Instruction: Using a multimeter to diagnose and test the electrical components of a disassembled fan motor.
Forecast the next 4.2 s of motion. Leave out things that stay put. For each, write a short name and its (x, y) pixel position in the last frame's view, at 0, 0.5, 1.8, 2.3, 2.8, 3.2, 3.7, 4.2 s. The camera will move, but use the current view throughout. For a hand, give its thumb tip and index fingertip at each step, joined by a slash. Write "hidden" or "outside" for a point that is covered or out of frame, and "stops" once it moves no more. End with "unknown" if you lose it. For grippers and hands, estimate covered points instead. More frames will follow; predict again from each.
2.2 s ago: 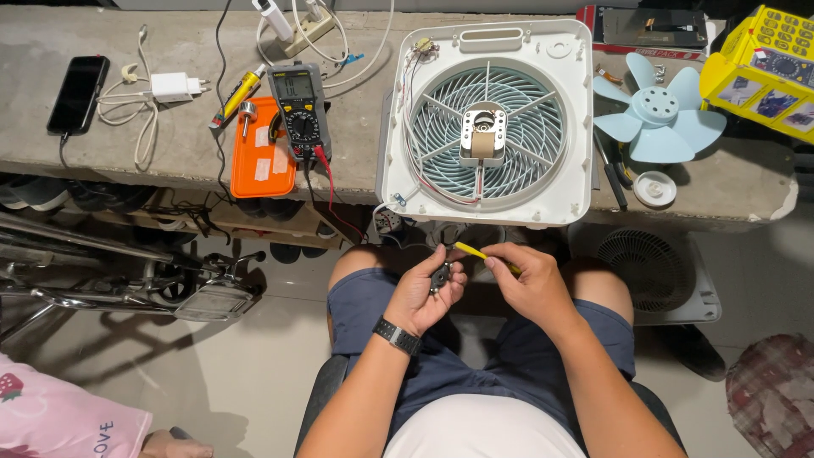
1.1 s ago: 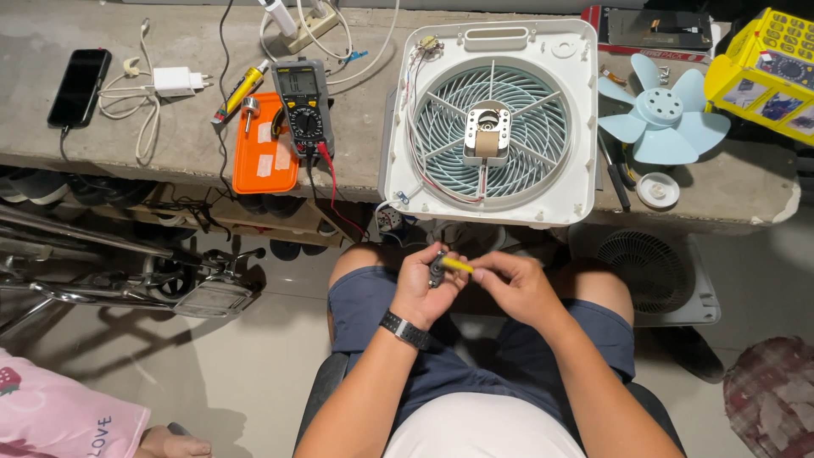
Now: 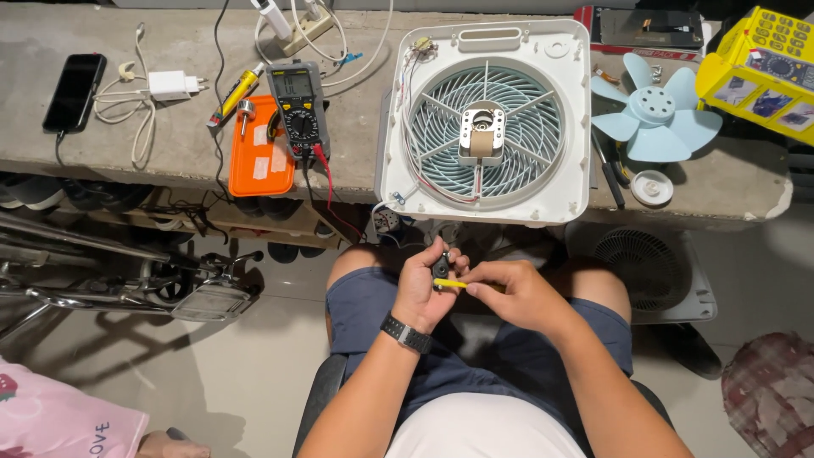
black electrical plug: (440, 268) (449, 279) (603, 251) (689, 238) (698, 195) (705, 191) (705, 191) hidden
slim yellow utility knife: (460, 285) (497, 264) (732, 194) stops
left hand: (441, 236)/(444, 250) (456, 245)/(460, 257) (588, 214)/(608, 223) (629, 206)/(640, 202) (626, 273)/(616, 274) (591, 251)/(562, 289) (687, 376)/(693, 354) outside
right hand: (473, 285)/(461, 286) (505, 266)/(493, 262) (627, 263)/(629, 250) (683, 257)/(692, 246) (688, 204)/(692, 192) (710, 234)/(715, 221) (685, 321)/(628, 310) outside

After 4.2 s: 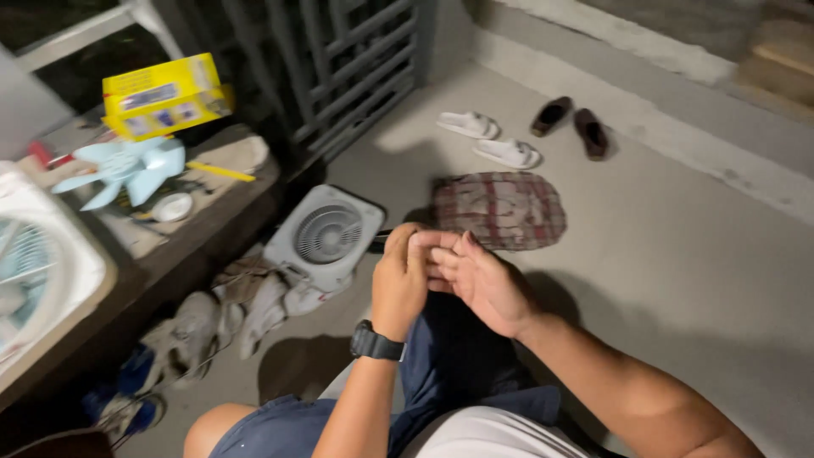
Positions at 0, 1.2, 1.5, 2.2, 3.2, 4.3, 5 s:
left hand: (419, 231)/(422, 220) outside outside outside outside outside outside
right hand: (465, 229)/(417, 232) outside outside outside outside outside outside

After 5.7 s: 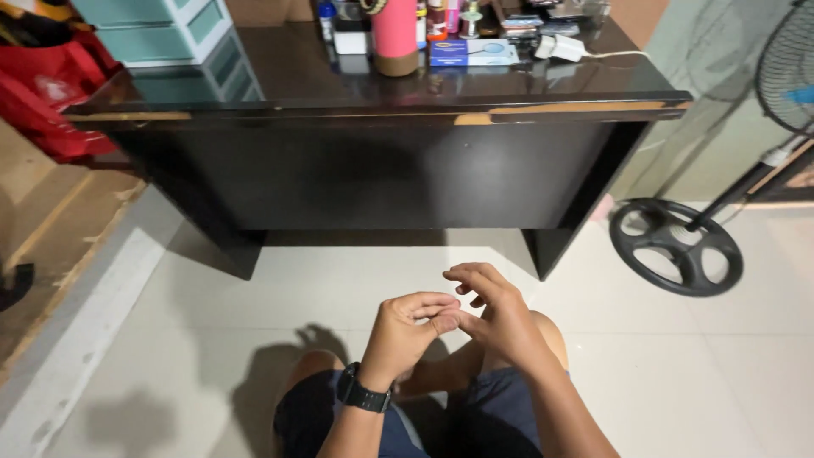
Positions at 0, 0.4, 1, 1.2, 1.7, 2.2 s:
left hand: (458, 318)/(458, 301) (453, 312)/(428, 302) (196, 367)/(146, 342) (45, 365)/(12, 349) unknown
right hand: (443, 313)/(446, 277) (440, 313)/(442, 277) (192, 346)/(185, 343) (24, 352)/outside unknown

